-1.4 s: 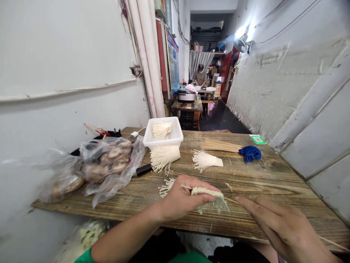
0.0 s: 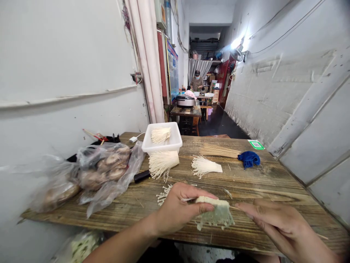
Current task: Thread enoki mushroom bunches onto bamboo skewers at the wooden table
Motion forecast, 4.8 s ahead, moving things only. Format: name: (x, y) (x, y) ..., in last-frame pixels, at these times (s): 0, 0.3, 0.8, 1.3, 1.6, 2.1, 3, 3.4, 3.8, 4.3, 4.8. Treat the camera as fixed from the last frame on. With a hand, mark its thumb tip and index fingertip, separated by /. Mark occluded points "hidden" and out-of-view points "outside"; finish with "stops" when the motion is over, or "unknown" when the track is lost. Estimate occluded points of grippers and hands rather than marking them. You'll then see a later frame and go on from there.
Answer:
enoki mushroom bunch: (215, 212) (218, 214) (220, 215) (223, 224) (222, 221) (223, 221) (212, 205) (212, 207) (212, 199) (213, 204) (210, 201)
bamboo skewer: (252, 213) (251, 214) (255, 218) (256, 221) (255, 219) (255, 220) (248, 210) (247, 211) (247, 207) (247, 209) (243, 204)
left hand: (215, 209)/(219, 201) (217, 211)/(220, 201) (215, 209)/(219, 201) (219, 215)/(221, 208) (217, 211)/(222, 206) (218, 208)/(224, 204) (219, 202)/(219, 203) (220, 206)/(219, 196) (214, 198)/(213, 192) (218, 200)/(215, 200) (212, 191)/(211, 195)
right hand: (253, 216)/(232, 204) (253, 217)/(232, 206) (260, 221)/(235, 206) (255, 223)/(231, 208) (254, 222)/(231, 204) (254, 220)/(230, 205) (236, 209)/(224, 210) (238, 207)/(225, 207) (238, 203)/(226, 202) (236, 203)/(225, 204) (235, 199)/(222, 197)

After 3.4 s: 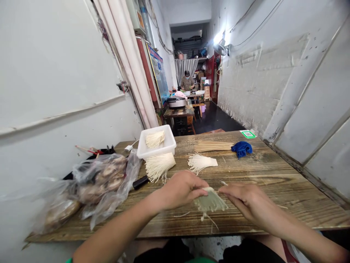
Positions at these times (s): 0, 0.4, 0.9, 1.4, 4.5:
enoki mushroom bunch: (211, 199) (210, 192) (211, 196) (208, 194) (154, 137)
left hand: (210, 195)/(210, 187) (204, 189)/(205, 184) (208, 191)/(207, 192) (202, 184)/(203, 187) (149, 201)/(145, 214)
right hand: (227, 194)/(216, 196) (227, 190)/(217, 192) (226, 191)/(216, 194) (224, 187)/(213, 188) (210, 146)/(212, 144)

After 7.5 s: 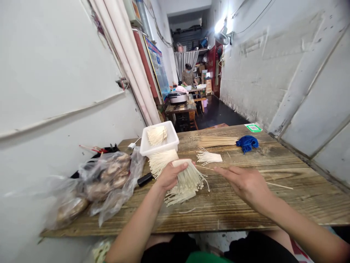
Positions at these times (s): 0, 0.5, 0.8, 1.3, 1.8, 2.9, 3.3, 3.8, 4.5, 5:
enoki mushroom bunch: (189, 176) (193, 179) (193, 179) (193, 179) (194, 179) (200, 183) (206, 180) (208, 184) (213, 186) (220, 193)
bamboo skewer: (243, 176) (251, 181) (251, 181) (252, 182) (254, 183) (246, 180) (248, 178) (252, 183) (253, 185) (250, 185)
left hand: (188, 164)/(191, 161) (195, 169)/(198, 167) (196, 169)/(199, 168) (197, 168)/(200, 168) (199, 170)/(201, 170) (206, 176)/(209, 175) (205, 174)/(207, 167) (208, 179)/(211, 175) (207, 180)/(211, 178) (214, 185)/(218, 181)
right hand: (230, 175)/(215, 168) (240, 179)/(221, 171) (242, 179)/(223, 172) (241, 179)/(222, 171) (241, 180)/(223, 172) (234, 178)/(220, 174) (238, 176)/(224, 172) (242, 183)/(225, 178) (247, 185)/(228, 178) (237, 185)/(224, 181)

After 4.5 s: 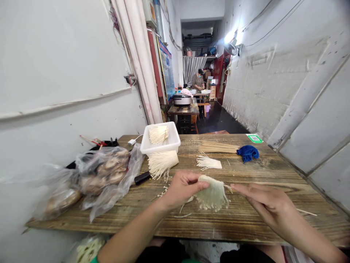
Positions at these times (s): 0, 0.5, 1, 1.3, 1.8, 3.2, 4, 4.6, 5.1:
enoki mushroom bunch: (212, 192) (219, 200) (212, 196) (212, 218) (235, 201) (271, 186) (250, 172) (235, 175) (232, 177)
bamboo skewer: (256, 196) (252, 196) (250, 203) (252, 219) (272, 213) (312, 215) (277, 197) (256, 191) (253, 189)
thin enoki mushroom bunch: (210, 163) (210, 163) (210, 163) (210, 163) (210, 163) (205, 159) (199, 167) (166, 189) (177, 193)
left hand: (209, 186)/(213, 184) (217, 192)/(220, 188) (209, 194)/(212, 188) (209, 208)/(211, 202) (208, 174)/(209, 167) (217, 159)/(216, 158) (195, 155)/(194, 155) (171, 191)/(177, 180) (186, 213)/(187, 200)
right hand: (249, 195)/(230, 186) (239, 194)/(227, 189) (237, 201)/(226, 196) (241, 219)/(229, 213) (263, 213)/(254, 202) (293, 195)/(297, 207) (267, 177)/(273, 185) (252, 181)/(259, 190) (250, 185)/(258, 192)

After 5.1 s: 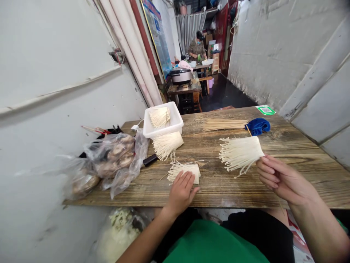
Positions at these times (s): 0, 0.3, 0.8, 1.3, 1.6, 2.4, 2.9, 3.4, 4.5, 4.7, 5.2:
enoki mushroom bunch: (242, 153) (233, 152) (226, 156) (228, 156) stops
bamboo skewer: (266, 164) (255, 160) (248, 164) (252, 167) stops
thin enoki mushroom bunch: (185, 172) (185, 173) (185, 171) (184, 170) (185, 171) (174, 163) (173, 160) (173, 161) (184, 173) (181, 175) (181, 175)
small enoki mushroom tuft: hidden hidden hidden hidden hidden hidden hidden hidden (215, 164) (211, 172) (209, 174)
left hand: (195, 187)/(195, 177) (176, 187)/(178, 180) (198, 182)/(200, 174) (193, 182)/(200, 173) (190, 172)/(195, 167) (175, 156)/(178, 151) (176, 154)/(180, 150) (177, 153)/(179, 150) (200, 178)/(199, 168) (204, 172)/(204, 159) (214, 168)/(218, 166)
right hand: (261, 160)/(270, 166) (250, 159)/(256, 162) (243, 160)/(241, 160) (241, 155)/(244, 159) (239, 165)/(237, 162) (178, 155)/(176, 154) (180, 154)/(179, 155) (180, 154)/(179, 154) (222, 155)/(220, 152) (215, 164)/(212, 162) (217, 164)/(213, 162)

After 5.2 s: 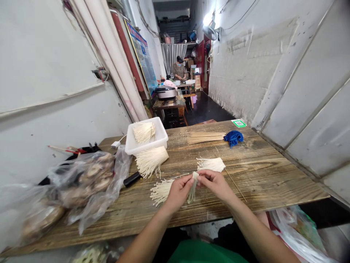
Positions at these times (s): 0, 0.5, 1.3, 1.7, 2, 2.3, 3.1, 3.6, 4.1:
enoki mushroom bunch: (211, 164) (211, 164) (199, 185) (200, 188) (202, 186) (201, 188) (205, 191) (203, 191) (198, 161)
bamboo skewer: (230, 176) (230, 173) (220, 185) (222, 186) (222, 186) (222, 187) (226, 186) (224, 186) (219, 161)
small enoki mushroom tuft: (193, 186) (193, 185) (178, 184) (179, 183) (179, 183) (179, 184) (181, 186) (184, 187) (184, 159)
left hand: (197, 179)/(201, 177) (192, 176)/(193, 173) (182, 172)/(182, 169) (180, 170)/(183, 169) (180, 170)/(184, 170) (180, 170)/(184, 170) (186, 175)/(190, 175) (190, 178)/(193, 178) (167, 167)/(171, 162)
right hand: (200, 175)/(197, 173) (228, 169)/(229, 172) (223, 186)/(214, 182) (226, 190)/(215, 184) (227, 191)/(216, 185) (227, 191)/(215, 185) (234, 190)/(221, 186) (233, 190)/(220, 187) (218, 162)/(214, 161)

